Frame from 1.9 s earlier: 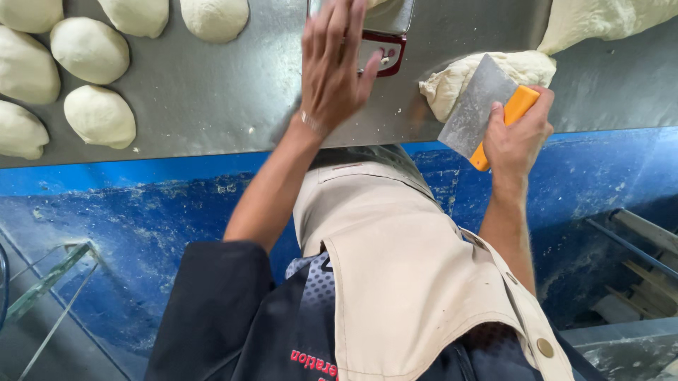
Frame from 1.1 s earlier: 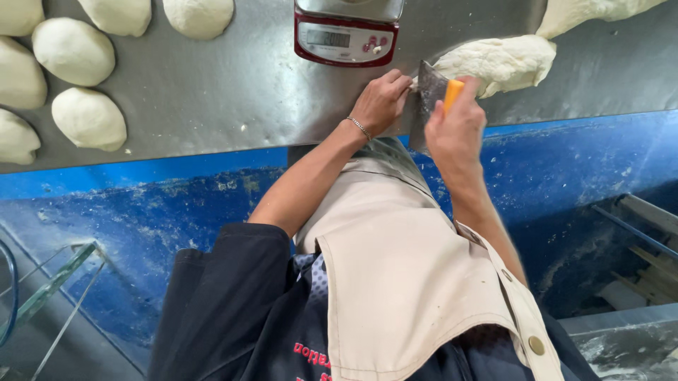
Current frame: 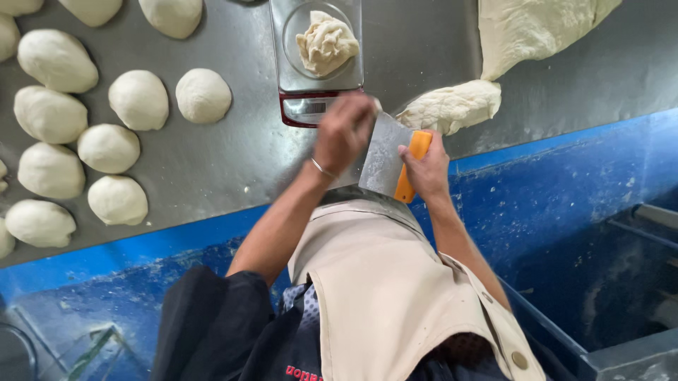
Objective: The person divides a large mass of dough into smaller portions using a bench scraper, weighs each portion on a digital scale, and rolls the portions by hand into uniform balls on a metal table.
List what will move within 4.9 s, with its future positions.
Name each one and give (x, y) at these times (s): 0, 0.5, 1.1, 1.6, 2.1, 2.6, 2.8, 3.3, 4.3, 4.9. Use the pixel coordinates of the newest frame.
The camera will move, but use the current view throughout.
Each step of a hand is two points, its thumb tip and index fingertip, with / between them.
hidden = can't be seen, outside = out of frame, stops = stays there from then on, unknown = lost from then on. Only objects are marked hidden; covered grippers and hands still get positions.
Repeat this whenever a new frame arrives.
bench scraper with orange handle: (395, 159) (416, 137) (433, 126) (440, 128) (463, 124) stops
dough portion: (326, 42) (326, 42) (326, 42) (319, 24) (361, 23) (605, 44) (667, 55) outside (552, 102) (440, 95)
left hand: (366, 114)/(367, 107) (365, 119)/(379, 100) (307, 153)/(301, 139) (326, 71)/(328, 32) outside/(342, 4) (551, 2)/outside outside outside (516, 24)/(508, 21) (402, 15)/(403, 4)
right hand: (400, 146)/(418, 137) (417, 128)/(436, 115) (439, 116)/(461, 105) (447, 117)/(468, 110) (430, 74)/(418, 71) (538, 19)/(501, 55) (618, 73)/(591, 48) (608, 56)/(590, 55) (591, 19)/(523, 27) (530, 35)/(486, 16)

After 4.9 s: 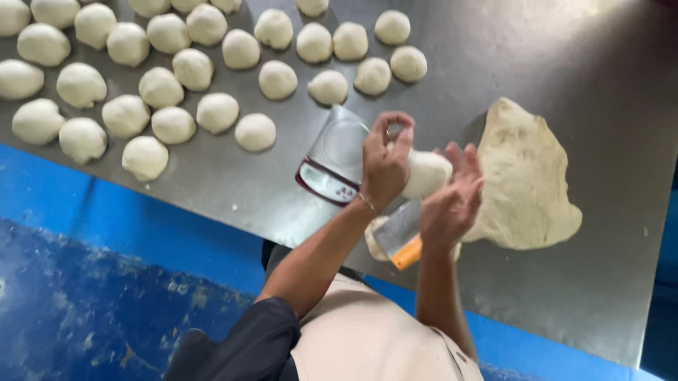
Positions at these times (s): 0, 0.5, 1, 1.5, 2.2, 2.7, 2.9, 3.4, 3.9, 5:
bench scraper with orange handle: (403, 235) (403, 235) (433, 303) (421, 265) (423, 252) (425, 203) (421, 217) (435, 261) (429, 249) (334, 220)
dough portion: (424, 175) (321, 90) (294, 27) outside stops
dough portion: hidden hidden hidden hidden hidden (398, 216) (384, 182) (346, 168) stops
left hand: (416, 133)/(418, 130) (334, 87)/(340, 82) unknown
right hand: (480, 178)/(459, 159) (393, 109)/(377, 115) (441, 283)/(455, 314) (430, 256)/(439, 269) (422, 264)/(435, 259) (415, 217)/(436, 211) (415, 217)/(432, 214) (433, 265)/(452, 267) (430, 250)/(448, 249) (349, 225)/(362, 203)

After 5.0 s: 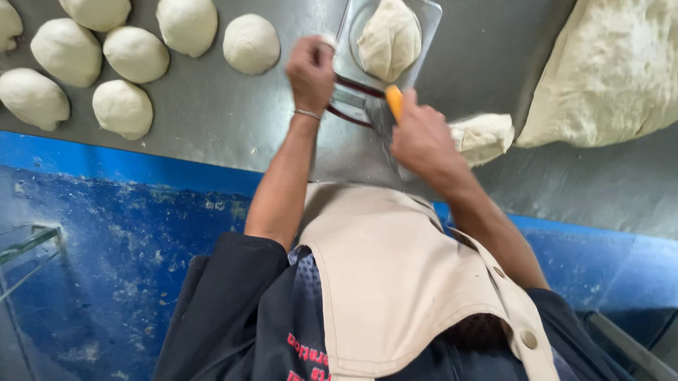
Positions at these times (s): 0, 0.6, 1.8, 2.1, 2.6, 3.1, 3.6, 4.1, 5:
bench scraper with orange handle: (388, 122) (520, 128) stops
dough portion: (389, 40) (389, 40) (389, 40) (389, 46) (434, 43) (513, 91) (547, 77) (550, 71) (611, 138)
left hand: (321, 42)/(319, 39) (391, 157)/(388, 157) (366, 81)/(358, 66) (389, 86)/(381, 48) outside/(423, 36) (558, 49)/(533, 35) (571, 72)/(556, 43) (585, 24)/(555, 45) outside
right hand: (399, 126)/(413, 95) (398, 177)/(405, 143) (425, 139)/(421, 138) (518, 135)/(520, 145) (515, 109)/(492, 96) (576, 91)/(519, 88) (582, 71)/(557, 75) (586, 108)/(563, 59) (617, 130)/(601, 102)

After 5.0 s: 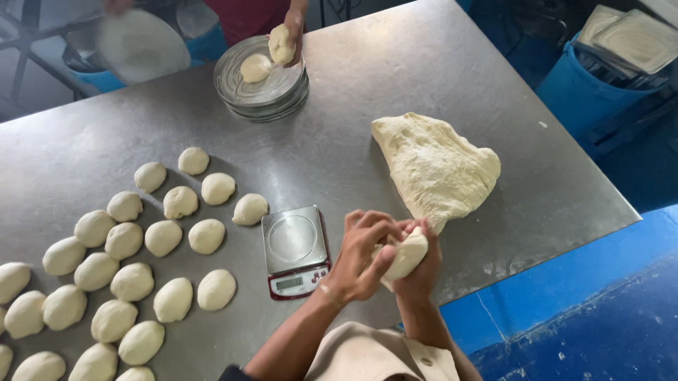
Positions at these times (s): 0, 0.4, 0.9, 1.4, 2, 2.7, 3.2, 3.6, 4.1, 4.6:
bench scraper with orange handle: (358, 285) (358, 285) (358, 285) (358, 285) (358, 285) (372, 276) (456, 273) (408, 271) (379, 262) (420, 338)
dough portion: (404, 254) (398, 261) (391, 242) (362, 245) (341, 254) hidden hidden hidden hidden hidden
elongated dough piece: (374, 302) (374, 302) (374, 302) (374, 302) (374, 302) (374, 302) (374, 302) (401, 269) (386, 291) (315, 283)
left hand: (398, 252)/(399, 235) (402, 242)/(404, 234) (377, 231)/(381, 226) (368, 226)/(363, 229) (332, 239)/(330, 235) (298, 267)/(304, 267) (400, 332)/(372, 298) (429, 310)/(410, 275) (404, 297)/(390, 279) (384, 281)/(381, 256)
right hand: (432, 234)/(410, 229) (423, 244)/(401, 244) (388, 235)/(396, 225) (392, 229)/(375, 233) (384, 237)/(372, 241) (393, 281)/(410, 265) (474, 279)/(485, 263) (434, 283)/(435, 270) (410, 264)/(409, 245) (444, 351)/(448, 335)

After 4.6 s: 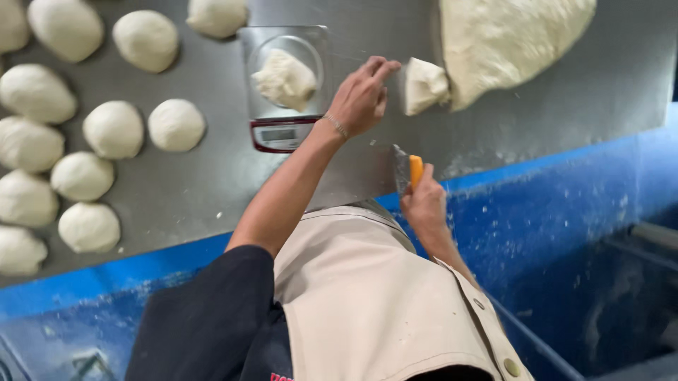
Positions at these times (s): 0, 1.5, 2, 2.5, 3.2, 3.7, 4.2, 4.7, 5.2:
bench scraper with orange handle: (408, 173) (401, 118) (390, 116) (426, 128) (441, 116) (417, 127) (437, 191) (449, 170) (460, 165)
small dough lump: hidden hidden hidden (401, 116) (413, 115) (426, 119) stops
left hand: (379, 95)/(392, 59) (328, 99)/(307, 68) unknown
right hand: (410, 184)/(423, 171) (403, 123)/(426, 104) (391, 125)/(413, 116) (425, 138)/(447, 125) (437, 135)/(459, 118) (415, 145)/(434, 112) (436, 185)/(459, 173) (448, 167)/(471, 153) (458, 162)/(480, 149)

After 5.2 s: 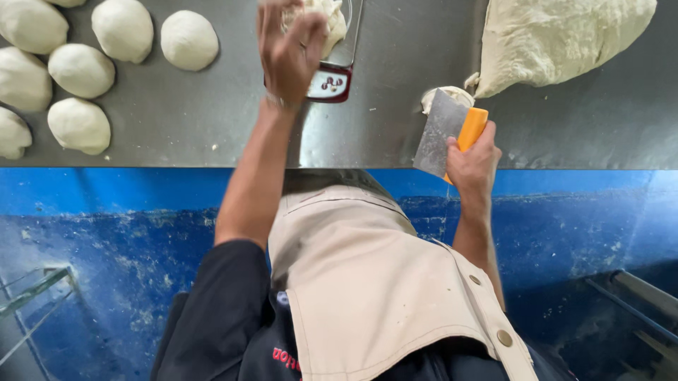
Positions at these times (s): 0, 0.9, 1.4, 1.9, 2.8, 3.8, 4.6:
bench scraper with orange handle: (450, 138) (418, 65) (381, 148) (450, 143) (399, 111) (403, 190) (420, 149)
small dough lump: (445, 99) (445, 99) (445, 99) (430, 102) (407, 101) (389, 127) (367, 126)
left hand: (326, 29)/(317, 26) (375, 60)/(380, 48) (282, 16)/(279, 12) (398, 107)/(411, 93) (381, 110)/(383, 108) (373, 131)/(388, 115) (329, 122)/(332, 103)
right hand: (450, 138)/(475, 126) (419, 76)/(446, 47) (385, 152)/(405, 135) (444, 144)/(482, 133) (399, 129)/(421, 110) (401, 188)/(428, 187) (424, 148)/(452, 140)

